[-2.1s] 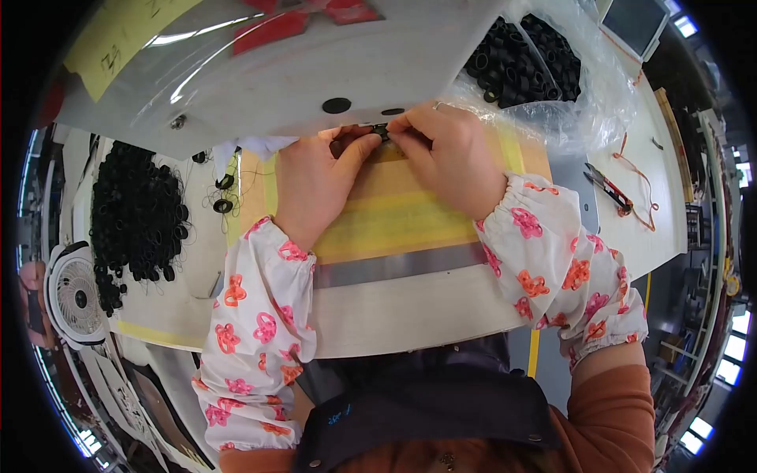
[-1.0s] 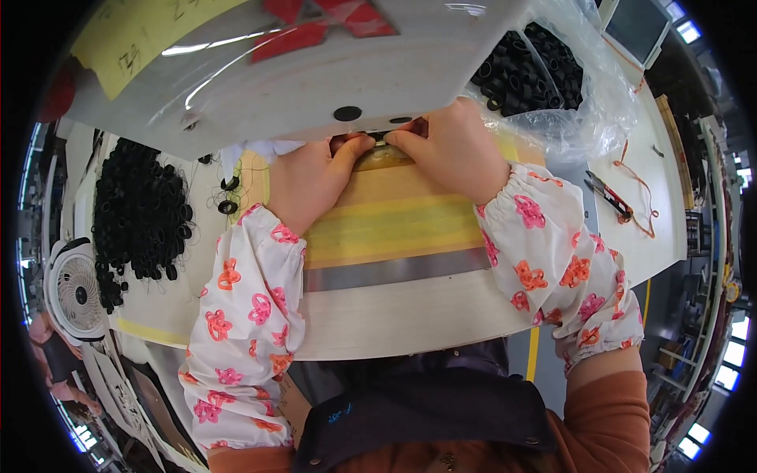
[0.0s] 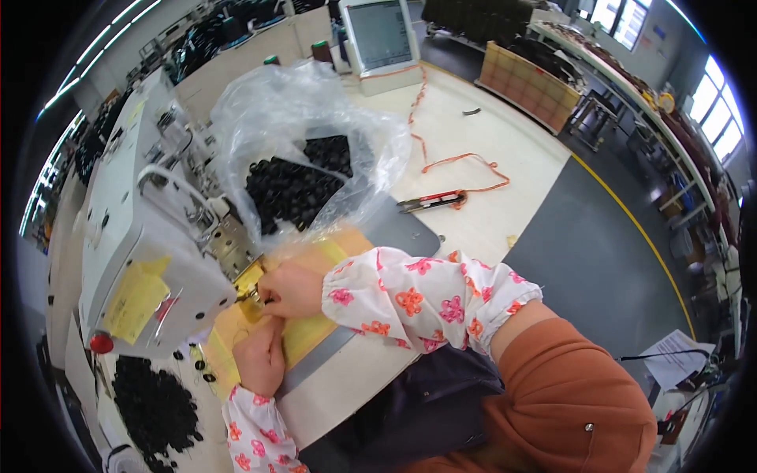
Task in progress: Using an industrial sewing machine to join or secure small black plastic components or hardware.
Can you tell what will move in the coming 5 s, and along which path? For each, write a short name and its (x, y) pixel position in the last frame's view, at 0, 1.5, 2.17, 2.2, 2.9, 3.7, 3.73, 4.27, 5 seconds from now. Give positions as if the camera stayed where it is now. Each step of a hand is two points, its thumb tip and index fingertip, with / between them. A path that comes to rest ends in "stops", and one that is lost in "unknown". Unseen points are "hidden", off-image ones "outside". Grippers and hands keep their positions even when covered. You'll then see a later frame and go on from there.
small black loop: (265, 300) (250, 297) (252, 296) (252, 296) (255, 290) (256, 287) (255, 287) (224, 340) (224, 340)
left hand: (275, 331)/(278, 319) (261, 302)/(256, 302) (257, 296)/(258, 301) (257, 295)/(259, 298) (262, 292)/(260, 297) (265, 288)/(265, 297) (261, 293)/(261, 302) unknown
right hand: (266, 311)/(268, 296) (267, 288)/(269, 283) (269, 283)/(271, 278) (270, 282)/(272, 278) (272, 280)/(275, 274) (272, 261)/(280, 258) (272, 260)/(281, 257) (266, 266)/(278, 260) (258, 272)/(267, 263)

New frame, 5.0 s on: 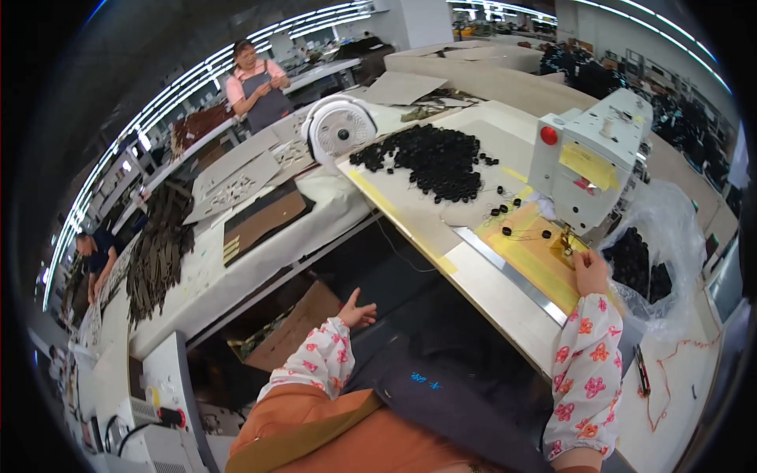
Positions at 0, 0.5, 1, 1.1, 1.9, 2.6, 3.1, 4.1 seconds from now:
left hand: (374, 305)/(356, 289) (212, 108)/(224, 64) (256, 192)/(243, 169) (219, 144)/(188, 144) (469, 227)/(470, 193) (405, 138)/(411, 124) (512, 214)/(519, 208) (513, 223)/(519, 215)
right hand: (575, 253)/(580, 260) (590, 252)/(590, 259) (607, 268)/(609, 275) (605, 268)/(607, 278) (579, 274)/(582, 283) (562, 280)/(565, 285) (536, 259)/(561, 203) (453, 190)/(410, 108)

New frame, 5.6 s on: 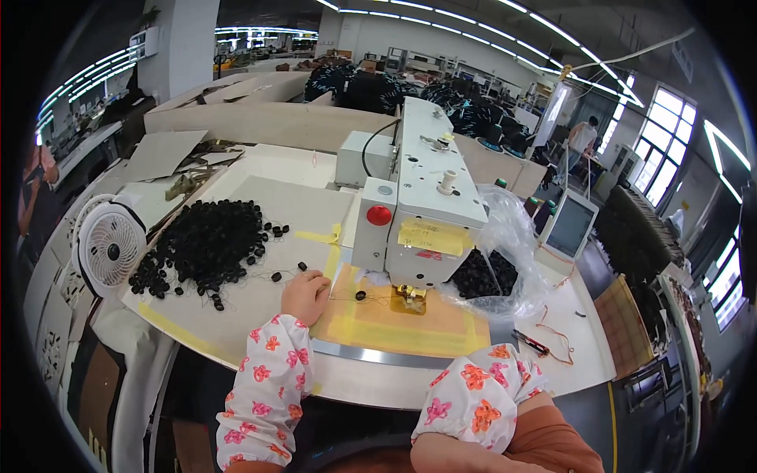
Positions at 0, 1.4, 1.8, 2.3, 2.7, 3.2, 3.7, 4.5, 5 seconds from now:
small black loop: hidden hidden hidden hidden hidden hidden hidden (450, 272) (422, 298)
left hand: (328, 290)/(328, 285) (307, 287)/(314, 284) (352, 291)/(356, 278) (357, 299)/(363, 288) (375, 303)/(374, 294) (395, 302)/(388, 301) (401, 310)/(397, 306) (401, 303)/(397, 300) (398, 300)/(398, 298)
right hand: (623, 470)/outside (434, 461)/(430, 458) (398, 353)/(400, 346) (451, 297)/(454, 300) (452, 294)/(455, 295) (446, 281)/(453, 275) (448, 290)/(451, 279) (446, 274)/(443, 265) (420, 303)/(422, 289)

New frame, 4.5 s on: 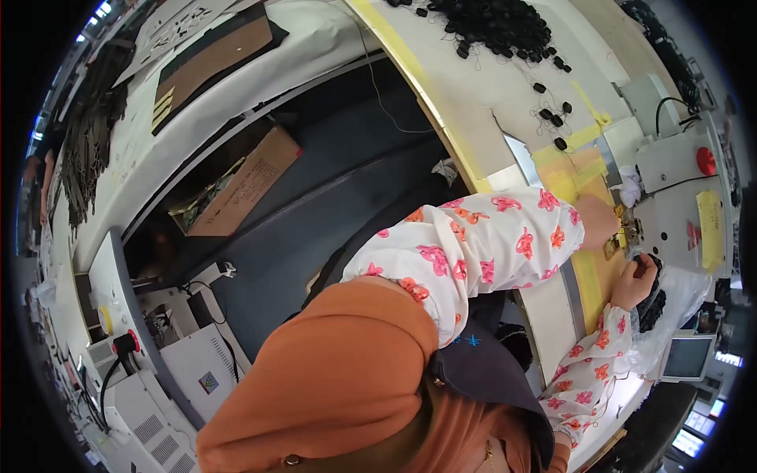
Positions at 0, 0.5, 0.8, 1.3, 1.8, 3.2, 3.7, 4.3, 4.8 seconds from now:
small black loop: (639, 265) (615, 254) (613, 246) (604, 240) (607, 237) (605, 234) (608, 236) (607, 243) (603, 246)
left hand: (598, 236)/(597, 231) (604, 232)/(603, 231) (609, 253)/(596, 245) (603, 248)/(598, 238) (599, 235)/(597, 225) (605, 231)/(601, 230) (605, 230)/(600, 226) (596, 255)/(598, 256) (601, 233)/(597, 229)
right hand: (635, 262)/(641, 255) (610, 256)/(624, 250) (606, 258)/(620, 254) (601, 251)/(611, 250) (611, 250)/(615, 251) (612, 248)/(615, 254) (613, 248)/(615, 253) (605, 247)/(602, 249) (601, 255)/(603, 252)

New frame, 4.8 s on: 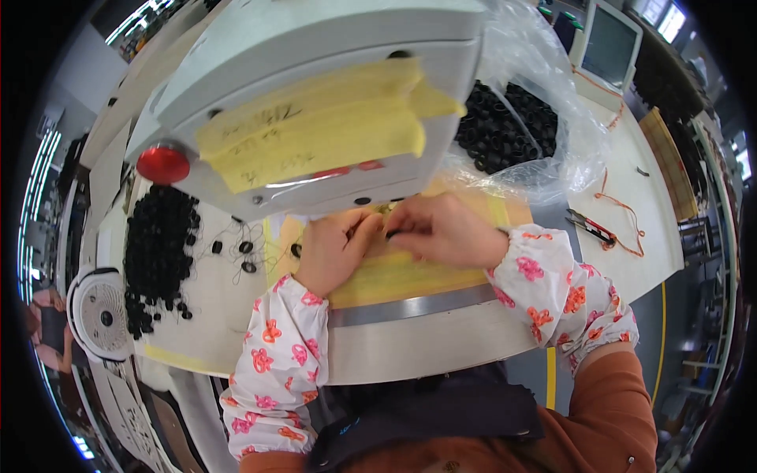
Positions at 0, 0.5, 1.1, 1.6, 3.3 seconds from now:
small black loop: (392, 234) (390, 211) (394, 205) hidden (310, 250)
left hand: (379, 222)/(379, 216) (388, 219)/(383, 209) (389, 207)/(376, 205) (384, 208)/(378, 201) (311, 224)/(307, 234)
right hand: (401, 245)/(400, 236) (402, 209)/(408, 201) (412, 201)/(416, 198) (410, 200)/(416, 197) unknown

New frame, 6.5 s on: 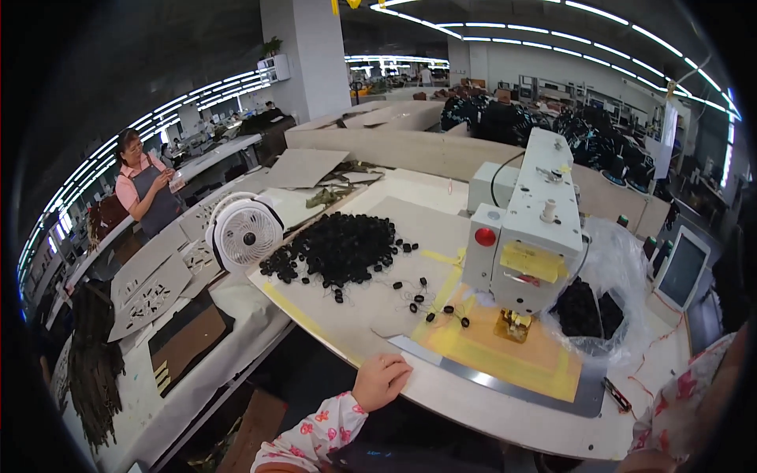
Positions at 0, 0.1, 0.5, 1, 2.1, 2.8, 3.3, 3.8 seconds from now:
small black loop: (448, 310) (448, 310) (448, 310) (423, 292) (415, 316) stops
small black loop: hidden hidden hidden hidden (508, 347) (510, 339) (510, 330) (512, 339)
left hand: (400, 375)/(401, 370) (403, 369)/(403, 358) (428, 318)/(433, 296) (420, 304)/(423, 290) (490, 334)/(492, 323) (486, 333)/(487, 326) (496, 333)/(500, 325) (503, 340)/(499, 339)

